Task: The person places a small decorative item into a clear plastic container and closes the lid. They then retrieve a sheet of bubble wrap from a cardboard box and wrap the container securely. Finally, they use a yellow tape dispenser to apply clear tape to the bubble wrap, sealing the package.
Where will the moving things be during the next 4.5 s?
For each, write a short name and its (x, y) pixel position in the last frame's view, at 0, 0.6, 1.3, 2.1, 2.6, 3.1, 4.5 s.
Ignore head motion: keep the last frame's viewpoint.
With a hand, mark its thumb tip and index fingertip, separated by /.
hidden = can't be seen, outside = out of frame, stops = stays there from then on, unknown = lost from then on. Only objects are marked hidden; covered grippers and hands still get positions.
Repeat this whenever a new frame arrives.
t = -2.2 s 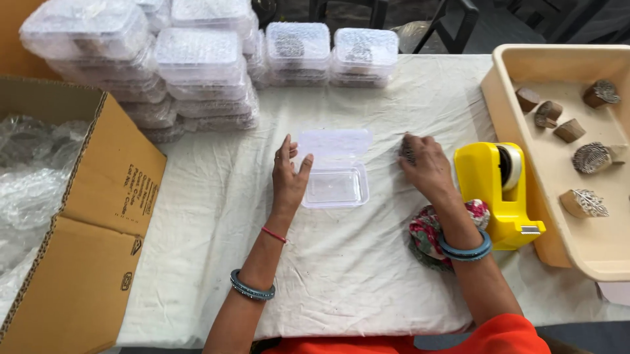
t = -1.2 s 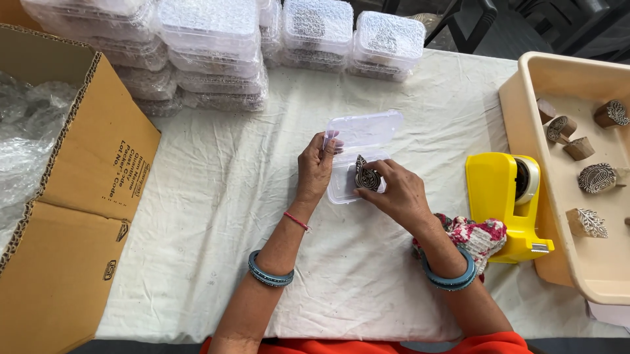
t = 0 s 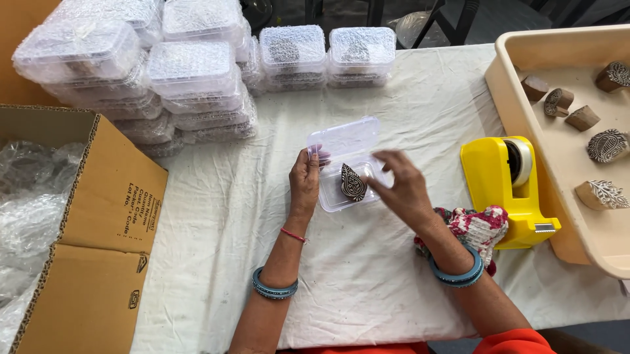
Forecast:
left hand: (315, 153)/(323, 149) (334, 182)/(329, 165) (355, 210)/(337, 167) (346, 196)/(347, 170) (354, 204)/(353, 176) (355, 197)/(352, 174) (351, 204)/(351, 170)
right hand: (360, 182)/(370, 157) (378, 175)/(377, 162) (377, 183)/(375, 158) (371, 197)/(368, 164) (369, 202)/(360, 175) (362, 195)/(361, 161) (379, 195)/(367, 165)

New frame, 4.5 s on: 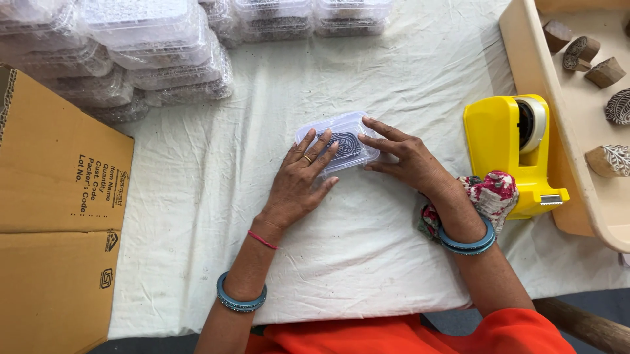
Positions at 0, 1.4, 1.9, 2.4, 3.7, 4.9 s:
carved leaf-shaped wooden stamp: (344, 146) (341, 144) (349, 115) (341, 115) (330, 111) (330, 111)
clear plastic hinged container: (338, 144) (336, 140) (343, 114) (341, 116) (350, 115) (338, 97)
left hand: (338, 180)/(338, 143) (326, 178)/(294, 129) (333, 141)/(309, 97) (333, 150)/(310, 90) (335, 151)/(308, 80) outside
right hand: (369, 170)/(357, 136) (375, 145)/(377, 125) (379, 138)/(382, 111) (372, 141)/(377, 111) (418, 185)/(426, 160) (363, 64)/(369, 57)

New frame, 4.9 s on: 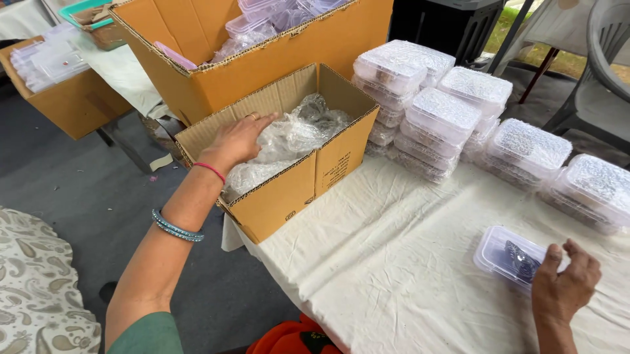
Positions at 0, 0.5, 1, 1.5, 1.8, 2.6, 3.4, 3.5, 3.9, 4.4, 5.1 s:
large bubble wrap sheet: hidden hidden hidden hidden hidden (301, 138) (304, 108) (296, 107) (305, 114) (320, 120) (457, 187)
small crumpled bubble wrap piece: (276, 143) (259, 71) (240, 82) (195, 110) (208, 125) stops
left hand: (255, 145)/(277, 112) (219, 25)/(220, 26) (239, 58)/(242, 64) (264, 150)/(258, 124) (248, 170)/(237, 165) (293, 166)/(299, 162) (296, 69)/(290, 69) (289, 56)/(280, 49) (310, 69)/(294, 76) (342, 88)/(333, 78) (294, 164)/(314, 151)
right hand: (558, 252)/(566, 252) (539, 247)/(552, 248) (534, 247)/(547, 247) (539, 251)/(550, 251) (536, 252)/(549, 252) (535, 253)/(545, 251) (531, 253)/(541, 251) (531, 253)/(541, 251) (531, 252)/(542, 249) (336, 120)/(366, 81) (495, 156)/(488, 159)

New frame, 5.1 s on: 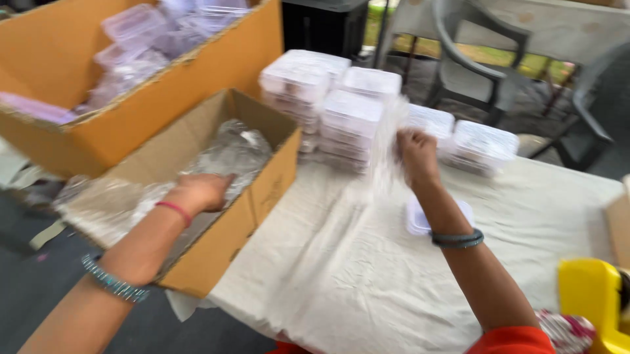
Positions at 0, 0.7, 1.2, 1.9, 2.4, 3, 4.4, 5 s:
large bubble wrap sheet: (379, 167) (410, 260) (404, 254) (415, 258) (457, 254) (437, 235) (421, 234) (417, 238)
left hand: (216, 195)/(234, 173) (437, 237)/(431, 203) (411, 218)/(407, 221) (426, 227)/(438, 220) (415, 240)/(432, 203) (420, 229)/(428, 223) (447, 224)/(441, 201) (416, 208)/(416, 204)
right hand: (400, 131)/(396, 135) (448, 226)/(452, 245) (456, 231)/(454, 240) (449, 232)/(448, 230) (491, 219)/(491, 226) (479, 223)/(481, 231) (478, 219)/(474, 218) (470, 225)/(470, 233)

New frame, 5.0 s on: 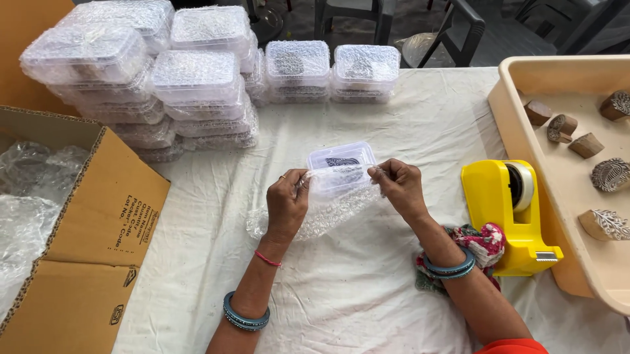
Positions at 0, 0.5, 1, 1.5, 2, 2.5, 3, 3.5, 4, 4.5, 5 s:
large bubble wrap sheet: (325, 205) (322, 224) (347, 222) (335, 247) (326, 240) (320, 226) (336, 213) (330, 210) (321, 212) (336, 205) (332, 202)
left hand: (311, 177)/(310, 171) (334, 190)/(336, 191) (316, 183)/(317, 189) (348, 204)/(328, 172) (330, 196)/(331, 195) (320, 188)/(321, 182) (299, 171)/(305, 179) (286, 152)/(290, 170) (350, 187)/(323, 135) (336, 155)/(331, 148) (295, 140)/(295, 141)
right hand: (370, 169)/(374, 176) (343, 196)/(341, 171) (387, 157)/(388, 164) (356, 188)/(358, 190) (352, 192)/(355, 197) (350, 199)/(352, 198) (378, 159)/(383, 177) (376, 177)/(373, 172) (363, 181)/(364, 183) (355, 201)/(345, 192) (386, 179)/(386, 182)

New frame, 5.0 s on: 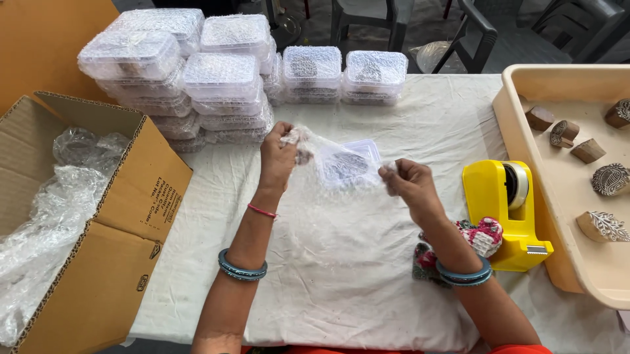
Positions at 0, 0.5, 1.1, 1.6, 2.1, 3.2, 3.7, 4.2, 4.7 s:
large bubble wrap sheet: (333, 192) (349, 206) (360, 180) (349, 180) (347, 176) (345, 170) stops
left hand: (300, 132)/(300, 134) (300, 152)/(298, 160) (303, 145)/(308, 148) (275, 144)/(273, 132) (351, 187)/(342, 140) (362, 176)/(349, 143) (346, 169)/(340, 141) (343, 175)/(334, 154) (336, 172)/(332, 158)
right hand: (385, 172)/(385, 175) (407, 150)/(403, 151) (411, 126)/(410, 138) (392, 125)/(399, 144) (393, 126)/(396, 141) (383, 138)/(390, 121) (351, 160)/(348, 150) (350, 167)/(347, 156) (353, 181)/(351, 155)

